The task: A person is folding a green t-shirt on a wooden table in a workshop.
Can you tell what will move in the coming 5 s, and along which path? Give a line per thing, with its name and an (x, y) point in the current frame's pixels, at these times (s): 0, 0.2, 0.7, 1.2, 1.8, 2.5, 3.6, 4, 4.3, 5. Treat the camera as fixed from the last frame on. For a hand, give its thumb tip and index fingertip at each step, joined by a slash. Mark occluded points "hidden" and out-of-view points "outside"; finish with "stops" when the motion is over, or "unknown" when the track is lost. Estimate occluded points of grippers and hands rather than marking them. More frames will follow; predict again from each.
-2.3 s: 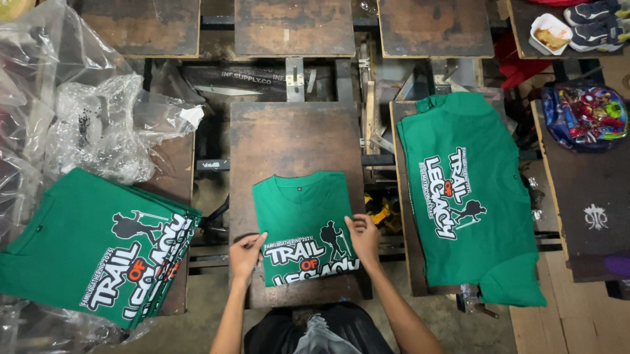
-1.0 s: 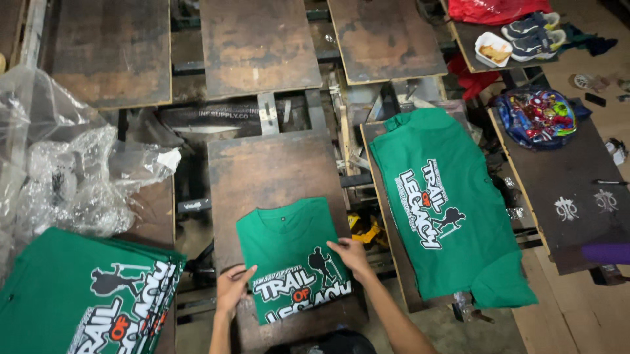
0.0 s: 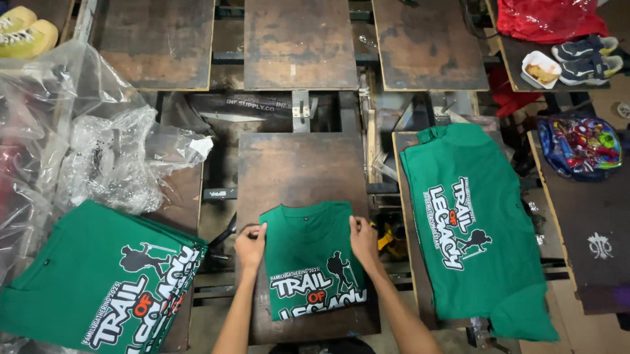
left hand: (264, 223)/(260, 227) (264, 221)/(259, 222) (265, 218)/(259, 215) (263, 216)/(260, 214) (276, 294)/(268, 293) (270, 271)/(265, 271) (275, 260)/(267, 260) stops
right hand: (350, 217)/(352, 221) (346, 208)/(352, 207) (341, 203)/(349, 199) (341, 204)/(346, 198) (353, 277)/(366, 264) (353, 251)/(363, 248) (341, 251)/(348, 248) (343, 248)/(353, 247) (347, 247)/(356, 249) (341, 249)/(343, 246)

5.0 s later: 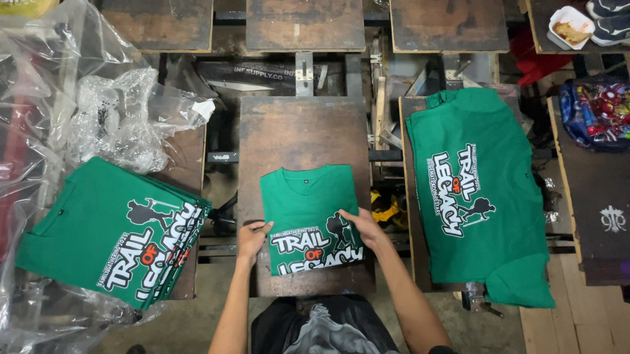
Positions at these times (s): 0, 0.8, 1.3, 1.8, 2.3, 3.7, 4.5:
left hand: (273, 222)/(266, 223) (274, 223)/(268, 225) (273, 221)/(270, 224) (267, 220)/(254, 221) (303, 207)/(282, 186) (309, 244)/(303, 220) (264, 216)/(259, 217)
right hand: (339, 211)/(341, 208) (350, 210)/(357, 215) (354, 216)/(358, 224) (361, 214)/(364, 211) (311, 206)/(325, 178) (314, 249)/(327, 218) (355, 208)/(361, 199)

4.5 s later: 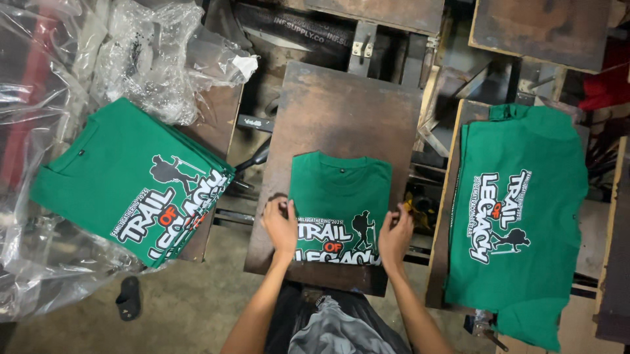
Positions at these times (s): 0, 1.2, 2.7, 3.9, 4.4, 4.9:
left hand: (292, 200)/(286, 200) (301, 209)/(296, 205) (292, 217)/(287, 196) (298, 223)/(286, 200) (302, 209)/(283, 205) (308, 200)/(297, 193)
right hand: (389, 213)/(397, 205) (380, 220)/(387, 218) (389, 226)/(395, 220) (383, 232)/(399, 220) (381, 214)/(387, 221) (380, 202)/(386, 205)

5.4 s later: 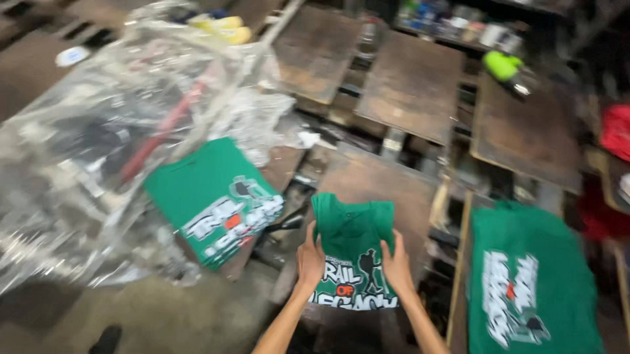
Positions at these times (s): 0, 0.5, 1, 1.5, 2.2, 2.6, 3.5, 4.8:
green printed t-shirt: (353, 253) (217, 200) (214, 204) (212, 202) (220, 207) (220, 207) (202, 194) (207, 195)
left hand: (318, 238)/(316, 223) (160, 208)/(149, 201) (157, 214)/(156, 218) (179, 241)/(180, 245) (147, 191)/(136, 202) (144, 189)/(136, 192) (189, 190)/(154, 182) (193, 211)/(154, 208)
right hand: (384, 239)/(392, 228) (233, 157)/(235, 145) (222, 165)/(228, 157) (248, 183)/(249, 171) (215, 135)/(224, 136) (218, 138)/(219, 135) (190, 180)/(192, 155) (224, 178)/(238, 161)

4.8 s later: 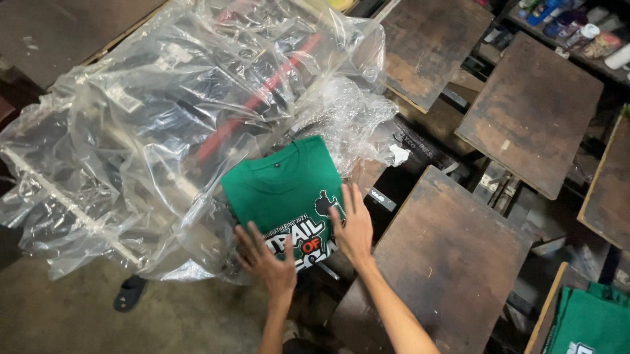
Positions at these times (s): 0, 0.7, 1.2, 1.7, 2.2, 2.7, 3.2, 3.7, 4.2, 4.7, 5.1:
green printed t-shirt: (593, 323) (593, 323) (593, 323) (593, 323) (593, 323) (593, 323) (593, 323) outside outside outside outside
left hand: (289, 236)/(248, 224) (294, 199)/(269, 178) (287, 173)/(273, 160) (340, 210)/(333, 194) outside outside outside outside outside (603, 302)/(620, 316) (472, 228)/(489, 243)
right hand: (331, 207)/(344, 184) (309, 180)/(310, 156) (290, 165)/(294, 144) (384, 294)/(384, 280) outside outside outside outside outside outside (448, 353)/(452, 333)

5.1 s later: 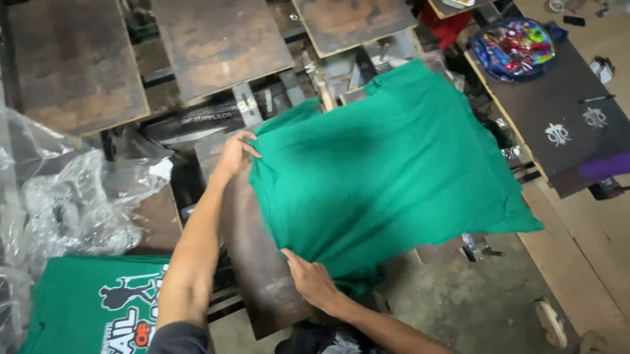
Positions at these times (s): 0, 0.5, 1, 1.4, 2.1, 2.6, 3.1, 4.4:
green printed t-shirt: (369, 182) (325, 203) (324, 200) (322, 195) (325, 205) stops
left hand: (244, 157)/(262, 154) (199, 196)/(204, 171) (219, 222)/(223, 217) (313, 324)/(307, 315) outside outside outside outside
right hand: (291, 266)/(284, 249) (245, 303)/(231, 283) (260, 329)/(254, 322) (332, 301)/(315, 291) outside/(304, 342) outside outside/(318, 342) (331, 352)/(324, 346)

